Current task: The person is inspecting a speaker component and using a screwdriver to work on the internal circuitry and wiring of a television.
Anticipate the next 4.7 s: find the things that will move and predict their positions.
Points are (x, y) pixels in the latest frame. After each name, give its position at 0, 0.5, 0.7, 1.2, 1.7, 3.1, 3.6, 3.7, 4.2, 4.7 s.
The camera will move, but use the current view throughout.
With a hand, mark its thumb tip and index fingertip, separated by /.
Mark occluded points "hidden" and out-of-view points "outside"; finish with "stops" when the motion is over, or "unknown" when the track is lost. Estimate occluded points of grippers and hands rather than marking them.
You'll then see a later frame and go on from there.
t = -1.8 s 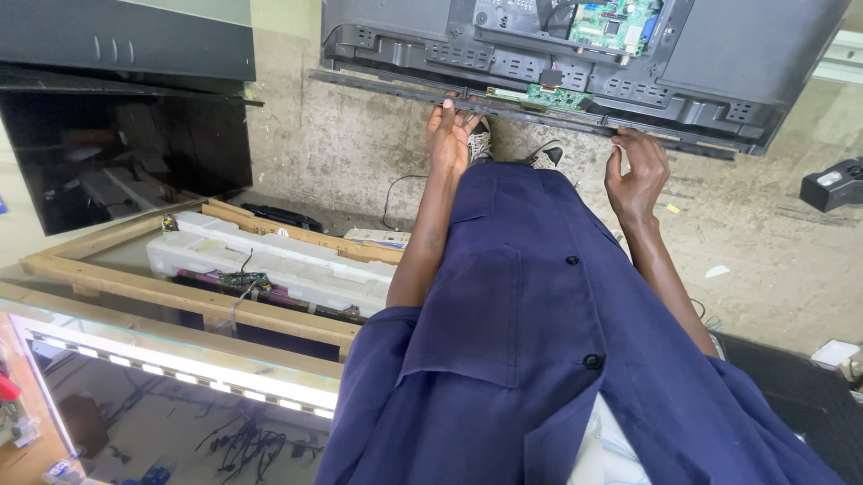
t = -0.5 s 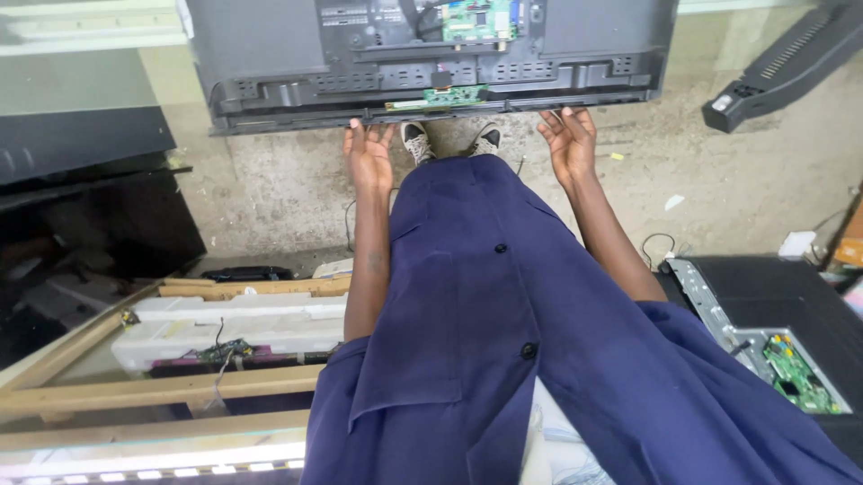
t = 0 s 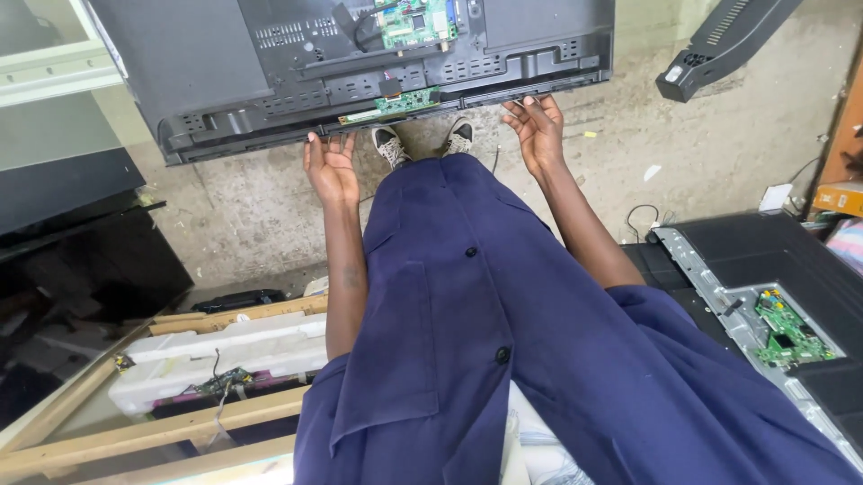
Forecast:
long black plastic TV trim strip: (391, 119) (395, 119) (405, 119) (404, 120) (401, 118) (405, 119) (406, 130) (404, 131) (407, 133) (383, 109)
left hand: (313, 140)/(315, 134) (315, 137)/(319, 136) (320, 137)/(321, 136) (325, 138)/(322, 136) (321, 137)/(318, 137) (326, 142)/(320, 139) (283, 163)/(273, 172) (282, 162)/(272, 169) (286, 165)/(278, 154) (207, 142)/(178, 127)
right hand: (527, 100)/(531, 96) (528, 97)/(531, 94) (530, 99)/(534, 95) (534, 101)/(537, 97) (531, 99)/(535, 96) (551, 93)/(549, 101) (544, 109)/(553, 118) (543, 109)/(554, 119) (546, 106)/(546, 113) (575, 80)/(576, 94)

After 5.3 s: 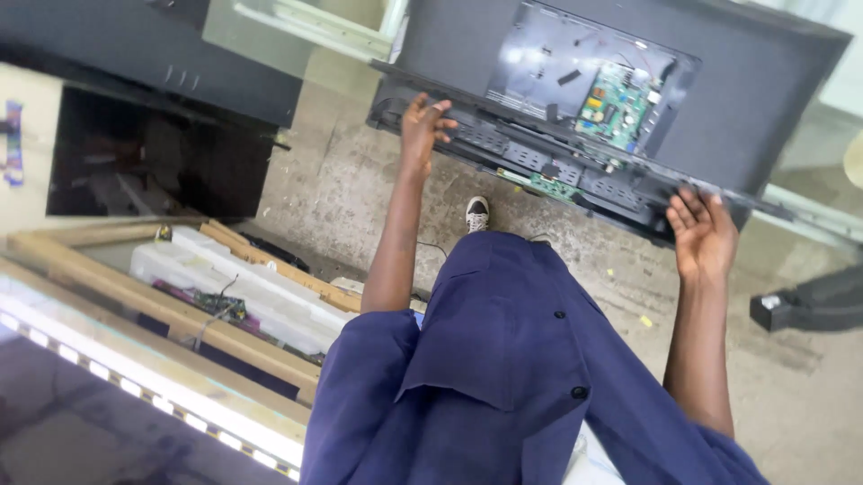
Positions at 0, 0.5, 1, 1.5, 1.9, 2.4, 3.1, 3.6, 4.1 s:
long black plastic TV trim strip: (580, 145) (500, 146) (500, 146) hidden hidden hidden hidden hidden hidden
left hand: (436, 104)/(420, 93) (434, 217)/(442, 209) (334, 281)/(348, 272) (226, 252)/(237, 245) (128, 222)/(133, 215) (50, 216)/(56, 208) (41, 192)/(56, 195) outside outside
right hand: (710, 195)/(699, 194) (512, 227)/(507, 237) (364, 256)/(369, 255) (302, 223)/(315, 215) (192, 210)/(207, 208) outside outside outside outside

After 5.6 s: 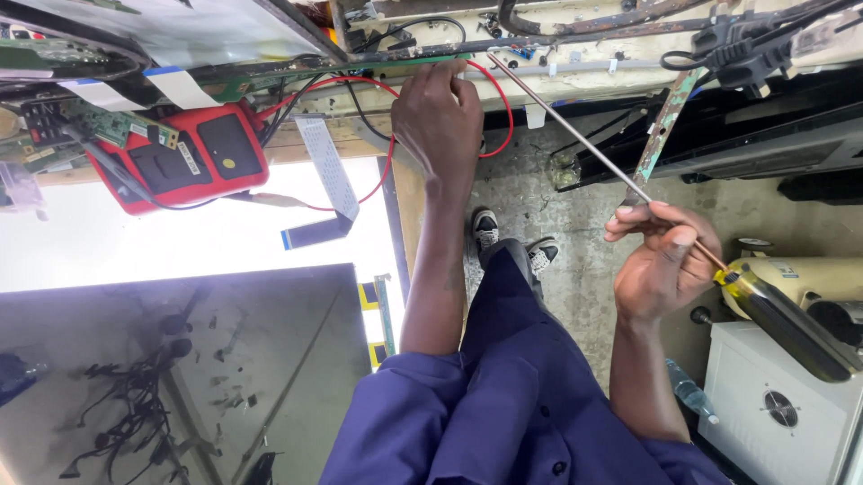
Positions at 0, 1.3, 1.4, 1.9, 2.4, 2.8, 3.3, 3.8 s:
long screwdriver with black and yellow handle: (661, 210) (720, 226) (720, 228) (717, 240) (718, 234) (706, 221) (683, 199) (686, 212)
left hand: (448, 81)/(462, 64) (474, 62)/(483, 93) (474, 66)/(490, 64) (525, 100)/(519, 51) (529, 105)/(529, 45) (492, 90)/(502, 56) (493, 89)/(499, 63) (491, 68)/(495, 34)
right hand: (687, 233)/(658, 210) (764, 264)/(735, 241) (764, 266)/(736, 241) (755, 273)/(724, 250) (755, 266)/(724, 243) (741, 251)/(713, 228) (700, 211)/(673, 189) (719, 237)/(690, 215)

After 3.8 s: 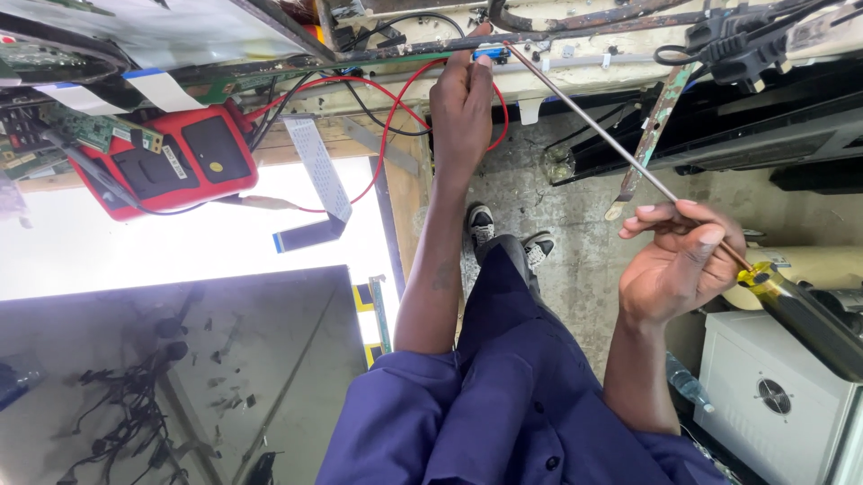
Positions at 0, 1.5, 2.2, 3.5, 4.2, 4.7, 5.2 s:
long screwdriver with black and yellow handle: (681, 206) (685, 232) (703, 230) (699, 236) (724, 241) stops
left hand: (481, 62)/(485, 27) (478, 62)/(488, 82) (499, 116)/(495, 130) (496, 78)/(520, 89) (473, 73)/(492, 64) (460, 80)/(484, 56) (456, 75)/(478, 51)
right hand: (714, 231)/(685, 209) (733, 269)/(710, 248) (762, 299)/(739, 264) (748, 284)/(723, 259) (761, 277)/(734, 254) (755, 274)/(730, 252) (756, 271)/(725, 251)

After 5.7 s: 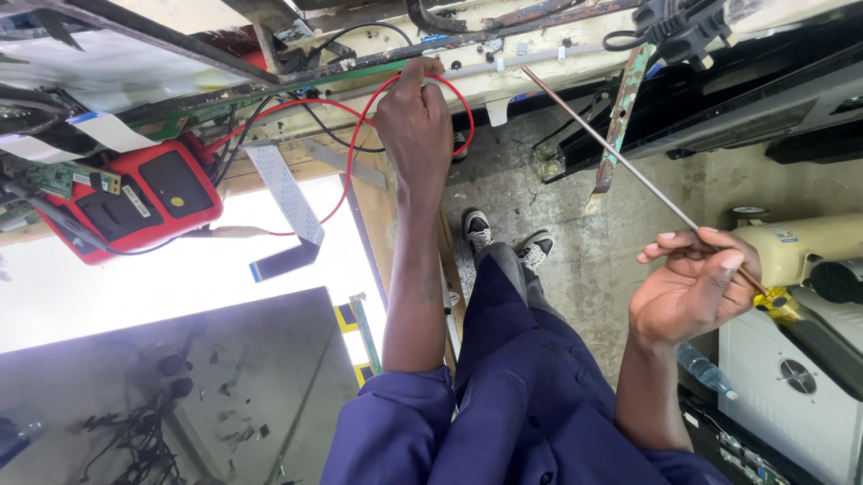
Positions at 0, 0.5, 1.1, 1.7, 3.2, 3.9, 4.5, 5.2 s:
long screwdriver with black and yellow handle: (694, 228) (698, 230) (711, 231) (691, 233) (556, 176) (516, 165) (548, 173) (573, 195)
left hand: (416, 95)/(441, 76) (419, 95)/(441, 67) (433, 95)/(455, 81) (463, 97)/(473, 114) (328, 128)/(305, 97) (314, 120)/(315, 93) (331, 113)/(336, 88) (333, 122)/(314, 75)
right hand: (734, 256)/(702, 236) (735, 255)/(703, 237) (745, 260)/(715, 238) (726, 263)/(705, 242) (595, 193)/(574, 184) (541, 178)/(524, 171) (570, 190)/(553, 179) (607, 220)/(588, 209)

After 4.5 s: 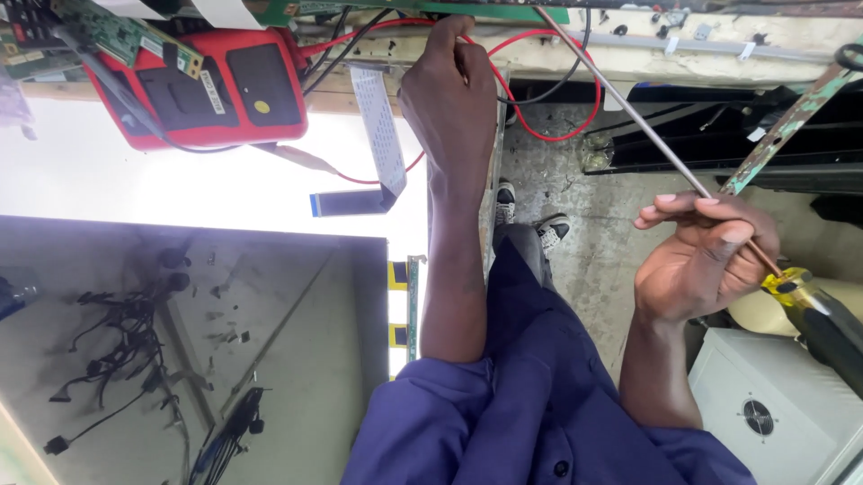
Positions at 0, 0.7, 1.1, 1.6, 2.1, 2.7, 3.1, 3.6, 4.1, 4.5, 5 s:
long screwdriver with black and yellow handle: (711, 199) (724, 231) (748, 249) (753, 261) (759, 263) (783, 275) (791, 282) (796, 290) (805, 321) (816, 360) (819, 377)
left hand: (458, 48)/(470, 18) (453, 59)/outside (497, 57)/(510, 55) (527, 51)/(539, 30) (516, 52)/(545, 15) (529, 35)/(549, 24) (509, 33)/(543, 21) (493, 56)/(526, 35) (484, 20)/outside (460, 16)/(460, 9) (585, 43)/(601, 38)
right hand: (741, 229)/(707, 206) (765, 273)/(732, 249) (785, 287)/(751, 265) (787, 298)/(751, 274) (794, 298)/(760, 275) (819, 311)/(778, 285) (823, 315)/(782, 289) (828, 324)/(787, 296) (839, 362)/(801, 332) (851, 401)/(811, 370) (854, 423)/(822, 391)

